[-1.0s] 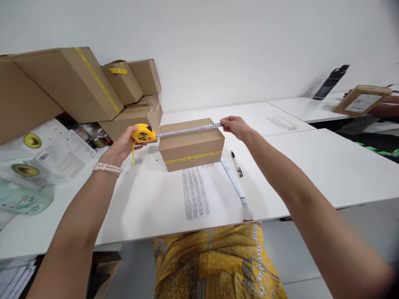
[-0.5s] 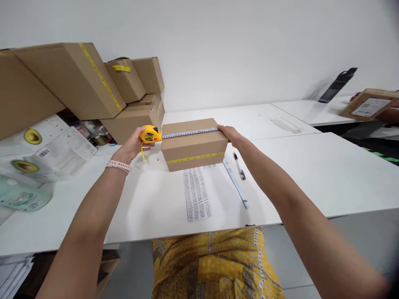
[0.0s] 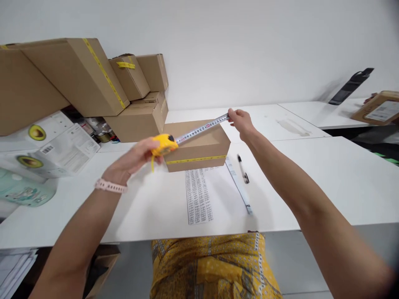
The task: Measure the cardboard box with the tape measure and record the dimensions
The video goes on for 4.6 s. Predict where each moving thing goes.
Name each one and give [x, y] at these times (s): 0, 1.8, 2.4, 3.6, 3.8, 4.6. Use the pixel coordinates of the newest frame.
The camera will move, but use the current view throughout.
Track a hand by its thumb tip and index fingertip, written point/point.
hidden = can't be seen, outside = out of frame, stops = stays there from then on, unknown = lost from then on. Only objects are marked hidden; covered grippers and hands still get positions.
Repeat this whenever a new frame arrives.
yellow tape measure: [164, 145] [221, 208] [221, 206] [161, 164] [151, 152] [220, 227]
left hand: [164, 145]/[170, 142] [221, 206]/[218, 189] [215, 203]/[230, 200] [163, 163]/[158, 156] [158, 152]/[152, 143] [226, 242]/[215, 205]
right hand: [225, 110]/[229, 119] [198, 115]/[203, 117] [198, 117]/[202, 118] [228, 140]/[222, 139] [230, 123]/[229, 118] [229, 126]/[219, 119]

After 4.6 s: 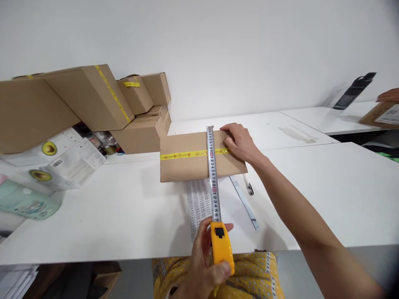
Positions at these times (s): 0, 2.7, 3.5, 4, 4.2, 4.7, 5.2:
yellow tape measure: [221, 247] [208, 270] [208, 179] [203, 178] stops
cardboard box with yellow tape stripe: [201, 155] [190, 146] stops
black and white pen: [248, 184] [248, 184] [248, 184] [248, 184] [245, 179] [252, 166] [237, 162]
left hand: [227, 266]/[216, 221] [221, 298]/[192, 236] [211, 191]/[209, 172] [205, 187]/[204, 168] [229, 198]/[227, 179] [238, 208]/[234, 187] [238, 210]/[234, 188]
right hand: [228, 138]/[218, 131] [255, 203]/[245, 197] [231, 224]/[223, 218] [246, 178]/[249, 180] [240, 172]/[242, 168] [245, 160]/[245, 167] [222, 165]/[226, 171]

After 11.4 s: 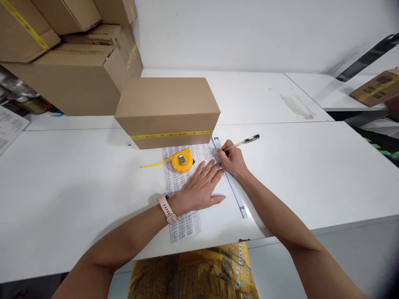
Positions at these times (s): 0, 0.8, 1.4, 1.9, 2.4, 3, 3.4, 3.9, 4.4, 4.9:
yellow tape measure: [182, 160] [182, 160] [183, 159] [113, 163] [131, 147] [153, 199] [174, 239] [122, 204] [110, 173] [96, 248]
cardboard box with yellow tape stripe: [168, 111] [168, 111] [168, 111] [168, 111] [177, 116] [191, 138] [191, 138] [191, 138] [190, 137] [192, 151]
black and white pen: [238, 145] [247, 163] [259, 184] [271, 198] stops
paper sheet with handwritten numbers: [203, 188] [203, 188] [203, 188] [203, 188] [203, 188] [205, 198] [207, 212] [222, 242] [222, 258] [222, 258]
left hand: [225, 197]/[222, 171] [225, 196]/[222, 172] [191, 169]/[185, 153] [102, 158]/[111, 156] [125, 140]/[131, 139] [157, 197]/[158, 182] [191, 262]/[180, 214] [124, 225]/[128, 176] [96, 173]/[122, 153] outside/[97, 193]
right hand: [219, 151]/[223, 153] [236, 147]/[228, 146] [236, 145]/[230, 139] [238, 147]/[232, 140] [225, 111]/[212, 107] [222, 179]/[220, 163] [221, 211]/[215, 192] [237, 218]/[229, 193] [254, 140]/[231, 126] [275, 194]/[254, 181]

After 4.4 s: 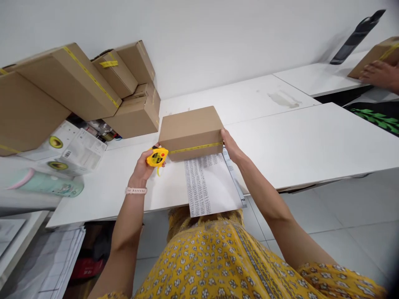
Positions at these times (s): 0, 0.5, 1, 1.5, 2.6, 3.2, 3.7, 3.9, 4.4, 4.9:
yellow tape measure: [157, 157] [160, 174] [186, 160] [143, 143] [151, 139] [200, 169] [206, 176] [202, 175] [163, 172] [159, 165]
left hand: [156, 152]/[162, 146] [164, 179]/[160, 153] [188, 167]/[185, 130] [145, 137]/[150, 134] [151, 137]/[158, 130] [193, 158]/[204, 162] [202, 162]/[211, 167] [198, 166]/[205, 167] [161, 168]/[161, 163] [164, 165]/[162, 150]
right hand: [223, 130]/[216, 125] [232, 152]/[228, 151] [199, 144]/[198, 153] [225, 117]/[228, 125] [220, 123]/[224, 130] [193, 111]/[196, 117] [194, 115]/[197, 123] [193, 105]/[195, 113] [224, 138]/[220, 128] [209, 112]/[211, 114]

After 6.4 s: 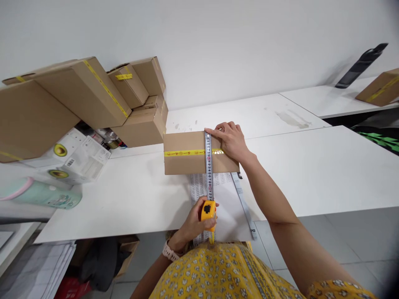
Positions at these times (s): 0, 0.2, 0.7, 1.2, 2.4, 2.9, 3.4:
yellow tape measure: [208, 214] [208, 214] [172, 202] [166, 186] [174, 145] stops
black and white pen: hidden hidden hidden hidden [237, 161] [239, 162] [234, 122]
left hand: [216, 219]/[211, 202] [217, 220]/[212, 202] [177, 209]/[173, 187] [170, 186]/[165, 177] [175, 155]/[179, 144] [182, 148]/[180, 140] [181, 148]/[181, 139]
right hand: [223, 134]/[205, 130] [222, 134]/[205, 130] [224, 133]/[216, 121] [226, 156]/[229, 147] [238, 163]/[239, 164] [240, 163]/[240, 165] [227, 123]/[226, 126]

